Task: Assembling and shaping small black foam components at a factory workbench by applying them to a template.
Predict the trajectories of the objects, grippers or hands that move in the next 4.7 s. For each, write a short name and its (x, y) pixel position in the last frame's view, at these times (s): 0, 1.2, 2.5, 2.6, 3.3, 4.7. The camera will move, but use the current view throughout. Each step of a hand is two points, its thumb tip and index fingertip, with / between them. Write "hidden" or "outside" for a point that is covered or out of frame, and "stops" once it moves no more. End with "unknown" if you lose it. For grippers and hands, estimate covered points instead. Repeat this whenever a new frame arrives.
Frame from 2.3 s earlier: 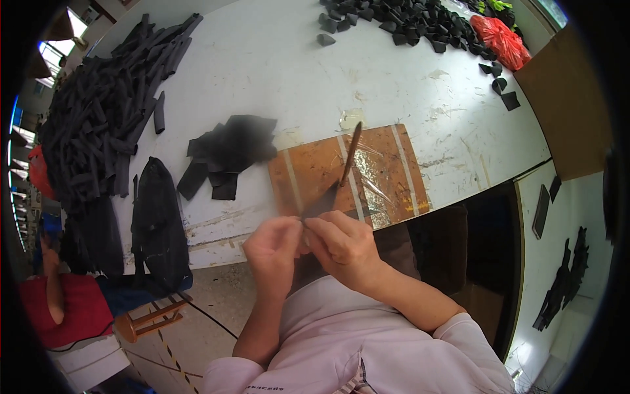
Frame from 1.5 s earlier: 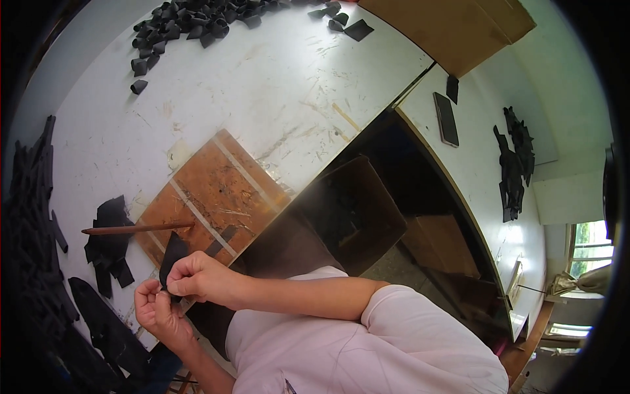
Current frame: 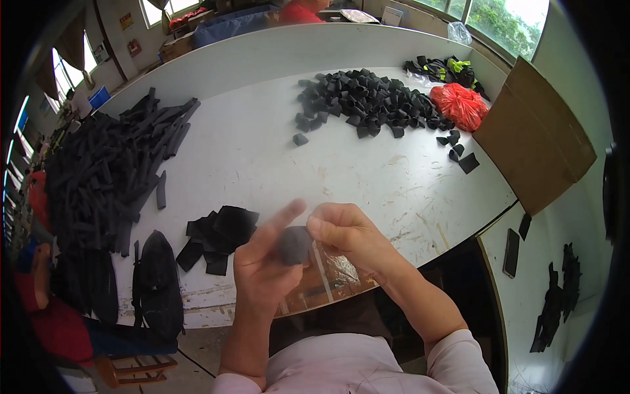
black fabric sleeve: (294, 244) (297, 244) (419, 230) (420, 242) hidden hidden
black fabric sleeve: hidden hidden (235, 218) (235, 218) (293, 303) (286, 282)
left hand: (265, 237)/(286, 218) (293, 250)/(296, 238) (226, 224)/(218, 216) (230, 223)/(218, 214) (271, 293)/(266, 287) (291, 307)/(287, 305)
right hand: (314, 224)/(317, 240) (312, 256)/(314, 248) (409, 247)/(398, 269) (413, 260)/(403, 280) (303, 306)/(312, 290) (294, 316)/(296, 301)

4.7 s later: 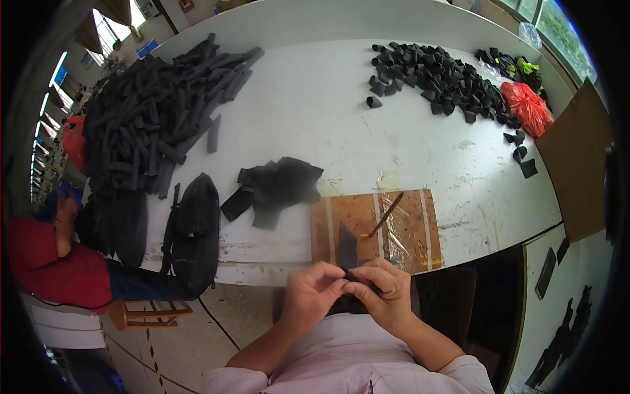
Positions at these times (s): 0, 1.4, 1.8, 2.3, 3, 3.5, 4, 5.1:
black fabric sleeve: (348, 251) (362, 263) (391, 202) (376, 194) (391, 219) (379, 206) (374, 206) (391, 214)
left hand: (346, 280)/(342, 277) (357, 260)/(359, 250) (367, 202)/(382, 178) (356, 184)/(368, 171) (388, 206)/(382, 198) (363, 196)/(376, 187) (353, 200)/(362, 189) (374, 214)/(377, 206)
right hand: (348, 290)/(355, 274) (370, 259)/(376, 258) (411, 187)/(407, 204) (391, 182)/(389, 200) (402, 204)/(415, 201) (395, 194)/(392, 213) (390, 193)/(388, 213) (395, 208)/(401, 205)

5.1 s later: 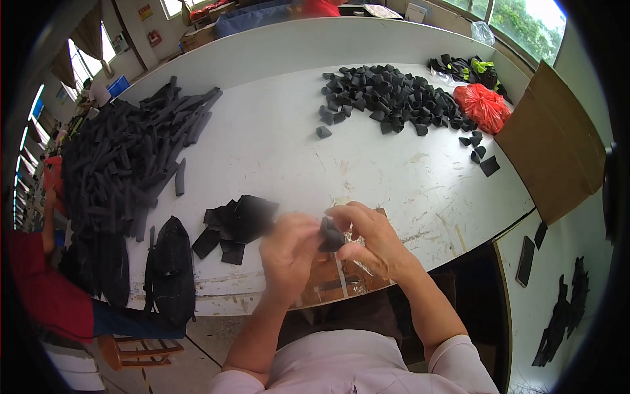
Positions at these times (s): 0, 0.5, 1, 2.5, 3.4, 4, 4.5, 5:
black fabric sleeve: (331, 236) (327, 231) (325, 235) (317, 233) (437, 187) hidden hidden hidden
black fabric sleeve: (256, 214) (256, 214) (256, 214) (256, 214) (256, 214) (263, 208) (288, 271) (282, 280)
left hand: (315, 239)/(316, 231) (315, 233)/(316, 229) (317, 237)/(319, 235) (287, 225)/(293, 222) (261, 206)/(263, 202) (263, 217)/(266, 212) (270, 299)/(271, 279) (280, 297)/(284, 288)
right hand: (332, 232)/(341, 227) (329, 248)/(337, 243) (326, 256)/(333, 246) (329, 249)/(341, 248) (391, 229)/(378, 242) (382, 304)/(382, 306) (309, 279)/(302, 274) (309, 285)/(304, 280)

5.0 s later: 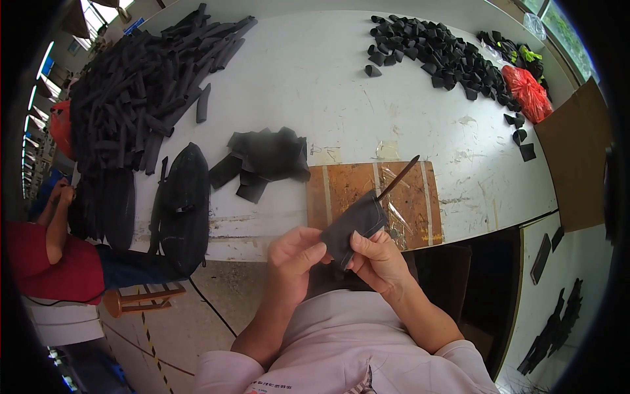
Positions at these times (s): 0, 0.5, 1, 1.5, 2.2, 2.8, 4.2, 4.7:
black fabric sleeve: (352, 227) (351, 226) (347, 224) (351, 220) (350, 221) (344, 240) (509, 126) (454, 129)
left hand: (319, 247)/(323, 236) (320, 250)/(325, 238) (318, 251)/(323, 238) (318, 252)/(319, 243) (337, 247)/(330, 244) (332, 257)/(329, 239) (380, 152)/(392, 129) (356, 159)/(368, 148)
right hand: (352, 236)/(345, 229) (352, 235)/(344, 229) (351, 235)/(343, 231) (345, 238)/(343, 235) (335, 262)/(343, 242) (346, 254)/(349, 258) (410, 136)/(404, 158) (389, 150)/(385, 172)

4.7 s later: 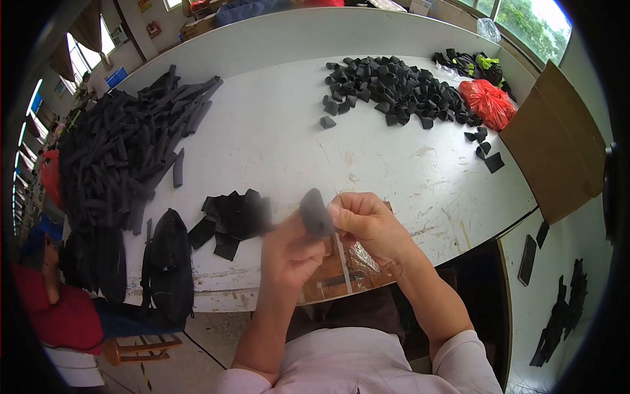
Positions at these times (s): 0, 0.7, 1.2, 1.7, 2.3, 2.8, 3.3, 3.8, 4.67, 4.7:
black fabric sleeve: (316, 215) (315, 227) (343, 228) (319, 233) (408, 188) hidden hidden hidden hidden hidden
black fabric sleeve: hidden hidden hidden hidden hidden (219, 207) (323, 275) (327, 284) (335, 287) (334, 287)
left hand: (301, 220)/(311, 208) (303, 235)/(305, 226) (348, 237)/(348, 228) (285, 226)/(299, 220) (259, 212)/(257, 210) (206, 204)/(202, 204) (300, 282)/(303, 272) (315, 295)/(311, 287) (316, 284)/(314, 283) (317, 285)/(315, 283)
right hand: (329, 207)/(329, 226) (327, 253)/(340, 233) (337, 248)/(336, 246) (331, 250)/(341, 248) (367, 228)/(367, 228) (407, 308)/(413, 313) (317, 282)/(319, 278) (340, 288)/(337, 286) (341, 298)/(345, 289) (337, 301)/(343, 290)

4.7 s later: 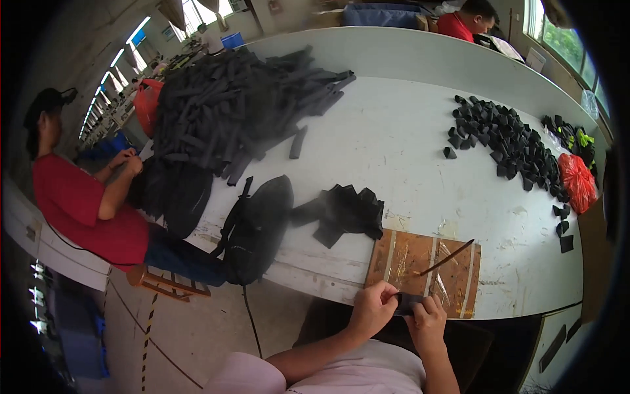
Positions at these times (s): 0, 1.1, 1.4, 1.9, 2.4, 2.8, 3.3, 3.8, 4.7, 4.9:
black fabric sleeve: (408, 303) (421, 284) (438, 308) (437, 291) (434, 228) (434, 247) (443, 255) (432, 244) (431, 246) (455, 230)
left hand: (394, 296)/(392, 293) (405, 291)/(407, 283) (424, 325)/(427, 324) (430, 280)/(439, 268) (423, 222)/(434, 214) (420, 246)/(428, 240) (440, 249)/(443, 237) (434, 250)/(434, 245) (421, 229)/(430, 232) (406, 227)/(413, 226)
right hand: (404, 317)/(413, 309) (423, 285)/(414, 275) (436, 288)/(429, 282) (450, 280)/(451, 286) (451, 228)/(446, 241) (441, 246)/(431, 250) (444, 246)/(433, 254) (434, 262)/(440, 257) (427, 262)/(432, 265) (450, 258)/(452, 262)

